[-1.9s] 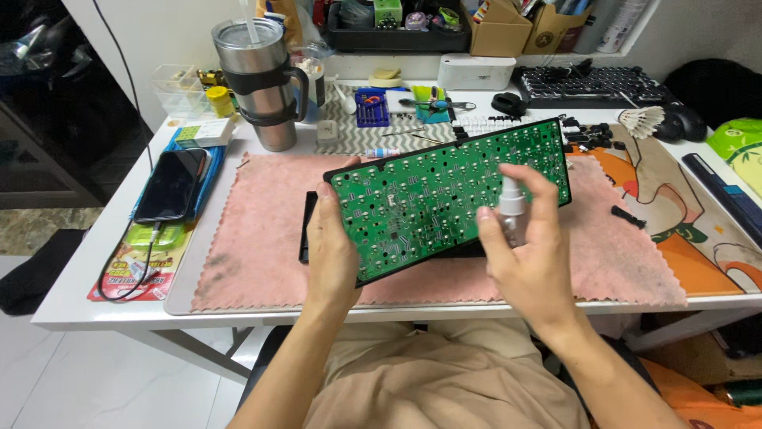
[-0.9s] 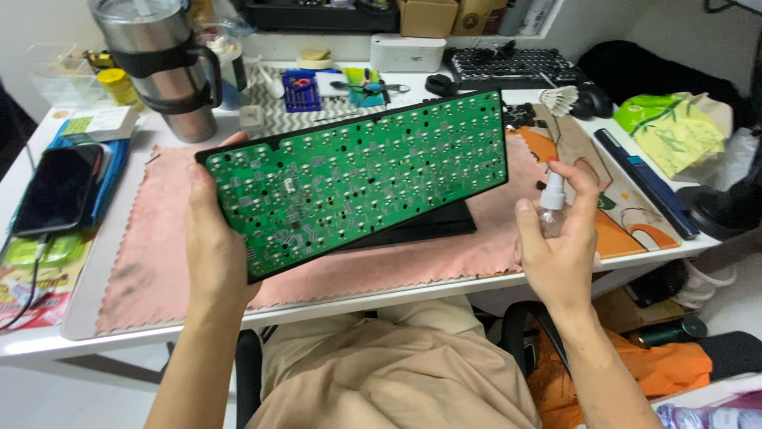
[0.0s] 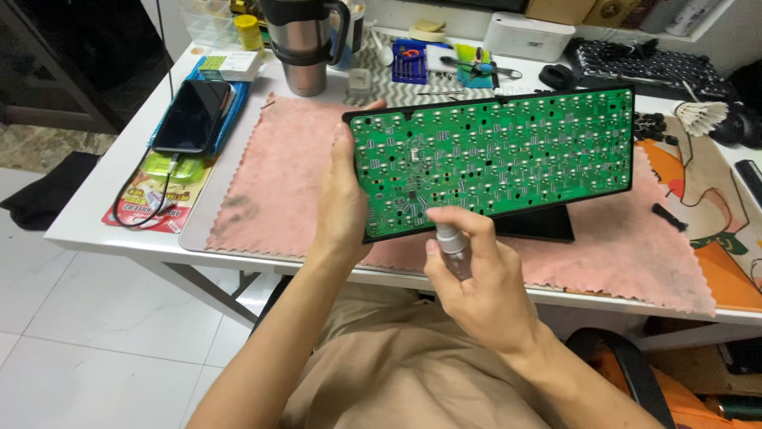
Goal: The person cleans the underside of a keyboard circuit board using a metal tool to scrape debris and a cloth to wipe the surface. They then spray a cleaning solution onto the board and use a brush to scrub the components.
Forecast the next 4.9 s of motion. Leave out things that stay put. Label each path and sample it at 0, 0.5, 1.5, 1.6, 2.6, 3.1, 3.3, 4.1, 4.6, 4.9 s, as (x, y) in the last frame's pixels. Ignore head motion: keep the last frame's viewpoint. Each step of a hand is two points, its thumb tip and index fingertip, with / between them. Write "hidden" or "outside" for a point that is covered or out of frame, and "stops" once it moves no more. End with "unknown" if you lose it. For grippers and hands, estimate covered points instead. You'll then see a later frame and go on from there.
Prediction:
green keyboard circuit board: (491, 163) (446, 171) (431, 185) (424, 189) (363, 207) (373, 205) (374, 199) (406, 128) (474, 138) (471, 142)
small clear spray bottle: (454, 248) (508, 93) (404, 65) stops
small black brush: (669, 217) (669, 217) (669, 217) (669, 217) (669, 217) (669, 217) (669, 217) (669, 220) (580, 183) (497, 150)
left hand: (341, 133)/(380, 109) (327, 134)/(368, 141) (319, 141)/(359, 160) (314, 143)/(345, 151) (265, 151)/(264, 176) (272, 143)/(278, 162) (273, 134)/(271, 147) (262, 115)/(293, 110) (318, 136)/(344, 143) (330, 142)/(373, 144)
right hand: (433, 254)/(440, 219) (485, 78)/(472, 47) (486, 46)/(512, 57) (561, 60)/(589, 76) (706, 176)/(713, 200) (702, 181)/(705, 204) (704, 183)/(707, 202) (657, 234)/(667, 221) (620, 198)/(625, 187) (508, 168)/(508, 156)

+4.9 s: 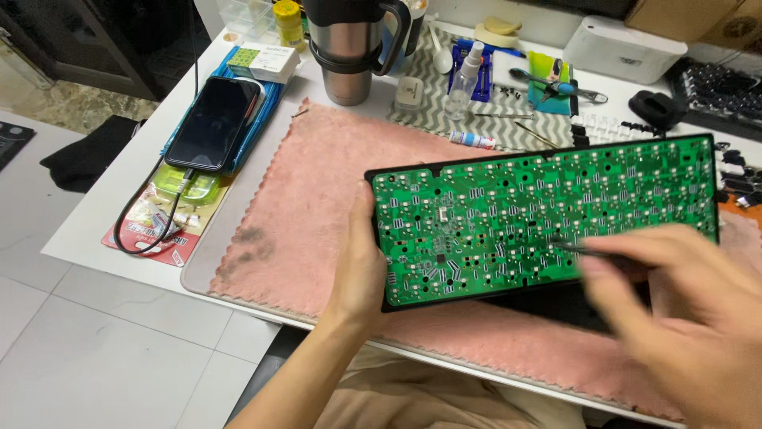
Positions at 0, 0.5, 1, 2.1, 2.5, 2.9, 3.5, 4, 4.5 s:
green keyboard circuit board: (548, 219) (537, 234) (545, 235) (482, 240) (541, 253) (603, 300) (593, 315) (581, 301) (567, 296)
small black brush: (589, 250) (466, 205) (483, 214) (545, 135) stops
gray and blue toothbrush: (560, 87) (560, 87) (560, 87) (560, 87) (654, 57) outside (710, 364) (555, 196) (520, 199)
left hand: (364, 193)/(416, 194) (373, 195)/(420, 220) (388, 210)/(408, 212) (328, 176)/(364, 207) (378, 197)/(431, 213) (427, 246)/(485, 245) (436, 255)/(492, 244) (437, 255)/(489, 245) (438, 258)/(492, 257)
right hand: (593, 262)/(596, 247) (463, 213)/(462, 210) (480, 209)/(489, 214) (565, 98)/(574, 94) (675, 89)/(659, 36) outside (720, 387)/(678, 313) (492, 249)/(496, 231) (470, 263)/(479, 260)

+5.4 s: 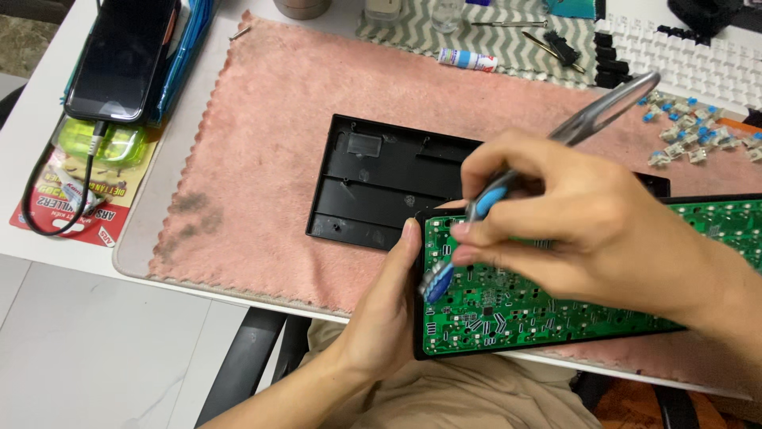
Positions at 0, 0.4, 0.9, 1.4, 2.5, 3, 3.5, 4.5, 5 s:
green keyboard circuit board: (595, 276) (598, 273) (602, 277) (604, 280) (594, 285) (596, 285) (606, 280) (613, 277) (613, 281)
gray and blue toothbrush: (536, 161) (603, 111) (577, 180) (640, 132) (525, 247) (589, 210) (610, 194) (684, 182) (707, 219)
left hand: (416, 229)/(482, 214) (413, 228)/(476, 209) (413, 228)/(474, 206) (408, 228)/(467, 205) stops
right hand: (467, 244)/(485, 235) (501, 212)/(512, 213) (512, 253)/(518, 243) (518, 225)/(531, 217) (475, 324)/(485, 316) (509, 277)/(507, 278) (539, 274)/(523, 275) (575, 266)/(572, 251) (616, 274)/(599, 273)

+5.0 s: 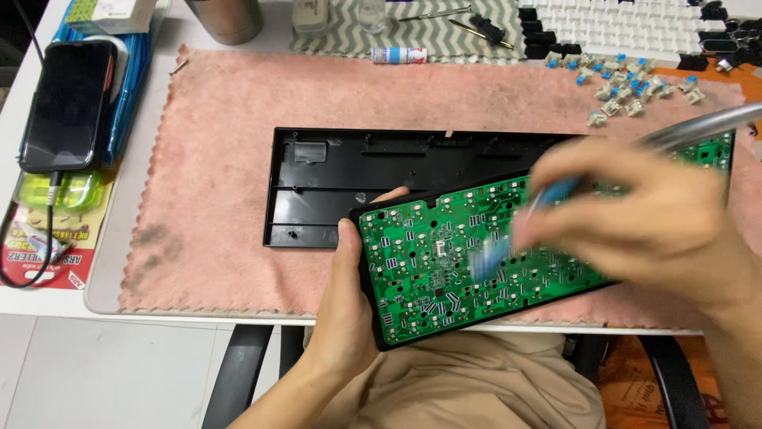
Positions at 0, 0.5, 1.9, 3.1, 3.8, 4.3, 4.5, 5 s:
green keyboard circuit board: (542, 238) (540, 234) (452, 239) (453, 243) (434, 241) (432, 240) (417, 251) (413, 245)
gray and blue toothbrush: (607, 164) (584, 203) (565, 116) (584, 181) (632, 174) outside (689, 184) outside
left hand: (347, 228)/(406, 196) (345, 225)/(399, 194) (243, 195)/(296, 226) (242, 196)/(280, 239) (237, 196)/(266, 211) (240, 194)/(258, 210) (233, 200)/(261, 236) (240, 194)/(245, 210)
right hand: (542, 231)/(526, 232) (554, 279)/(538, 272) (474, 187)/(474, 186) (538, 249)/(531, 249) (582, 236)/(572, 249) (633, 168)/(636, 172) (629, 247)/(620, 251) (685, 195)/(689, 193)

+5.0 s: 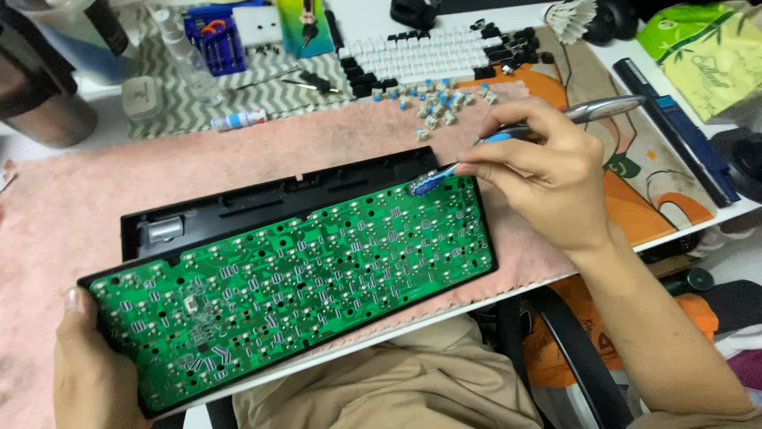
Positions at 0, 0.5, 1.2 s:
gray and blue toothbrush: (530, 127) (511, 197) (545, 184)
left hand: (69, 300)/(101, 312) (69, 306)/(114, 323) (72, 303)/(121, 324)
right hand: (462, 186)/(460, 184) (486, 250)/(478, 255) (518, 226)/(506, 228)

